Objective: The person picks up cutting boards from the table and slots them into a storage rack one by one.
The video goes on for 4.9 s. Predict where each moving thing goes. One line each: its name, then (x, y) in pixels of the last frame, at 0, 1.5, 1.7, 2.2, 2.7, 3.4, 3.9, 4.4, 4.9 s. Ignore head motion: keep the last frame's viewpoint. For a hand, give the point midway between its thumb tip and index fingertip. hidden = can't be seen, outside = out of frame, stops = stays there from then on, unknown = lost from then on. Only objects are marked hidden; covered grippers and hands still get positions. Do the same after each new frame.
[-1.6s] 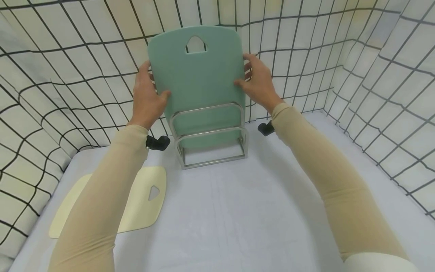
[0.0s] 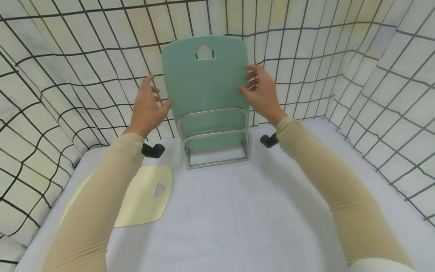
left hand: (154, 87) (148, 126) (149, 134) (154, 148) (152, 159) (147, 170) (145, 172) (141, 176) (146, 171)
right hand: (234, 79) (206, 118) (202, 126) (194, 149) (186, 162) (171, 174) (167, 180) (162, 187) (161, 194)

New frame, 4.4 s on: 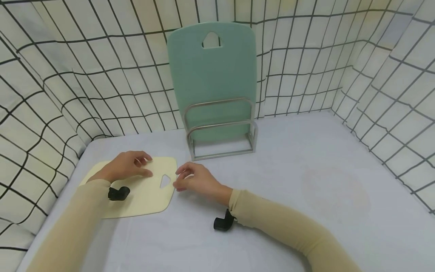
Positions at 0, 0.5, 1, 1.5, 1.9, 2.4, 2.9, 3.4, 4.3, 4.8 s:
left hand: (146, 168) (151, 163) (150, 162) (150, 162) (150, 162) (149, 162) (148, 162) (148, 161) (146, 158) (144, 158)
right hand: (168, 179) (167, 186) (165, 200) (161, 205) (162, 206) (161, 206) (157, 208) (161, 207) (165, 200) (167, 197)

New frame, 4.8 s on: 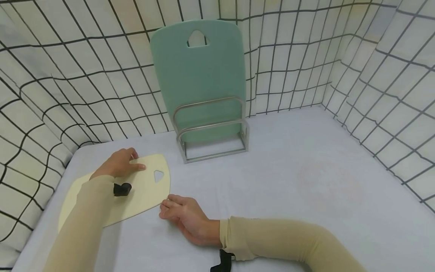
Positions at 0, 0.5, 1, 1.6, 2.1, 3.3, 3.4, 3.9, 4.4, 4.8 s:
cream cutting board: (119, 193) (119, 198) (117, 205) (121, 211) (124, 212) (133, 217) (134, 217) (147, 219) (155, 220) (156, 219)
left hand: (133, 163) (125, 165) (118, 170) (114, 174) (112, 177) (112, 186) (112, 188) (115, 195) (116, 202) (119, 200)
right hand: (158, 203) (163, 194) (166, 188) (168, 182) (168, 178) (167, 171) (167, 171) (169, 169) stops

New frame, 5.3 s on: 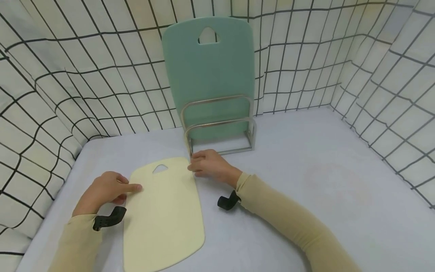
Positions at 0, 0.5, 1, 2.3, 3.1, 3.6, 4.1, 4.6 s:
left hand: (127, 187) (124, 182) (125, 184) (124, 184) (123, 184) (120, 182) stops
right hand: (182, 162) (185, 164) (184, 169) (184, 170) (183, 171) (182, 171) (181, 170) (180, 168)

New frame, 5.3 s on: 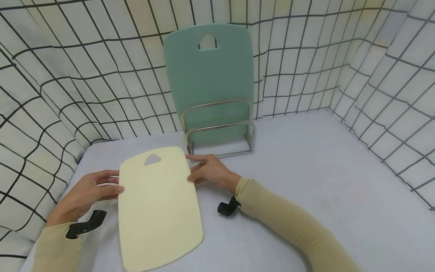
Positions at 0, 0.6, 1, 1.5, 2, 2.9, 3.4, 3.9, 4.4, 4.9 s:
cream cutting board: (160, 207) (159, 205) (160, 204) (158, 199) (156, 193) (154, 186) (153, 184) (151, 181) (148, 180) (145, 176)
left hand: (116, 180) (115, 177) (114, 175) (111, 171) (109, 166) (106, 162) (105, 160) (101, 158) (98, 156) (94, 156)
right hand: (178, 168) (178, 166) (179, 164) (178, 160) (178, 154) (177, 149) (177, 147) (176, 146) stops

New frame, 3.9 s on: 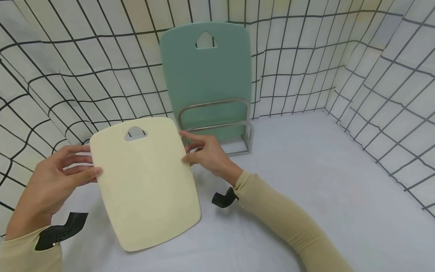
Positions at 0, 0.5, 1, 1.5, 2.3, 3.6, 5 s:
cream cutting board: (146, 183) (144, 181) (140, 178) (135, 173) (132, 166) (125, 150) (115, 138)
left hand: (94, 159) (91, 157) (86, 158) (80, 154) (72, 151) (61, 136) (48, 123)
right hand: (173, 146) (172, 146) (171, 144) (168, 143) (167, 138) (164, 125) (156, 113)

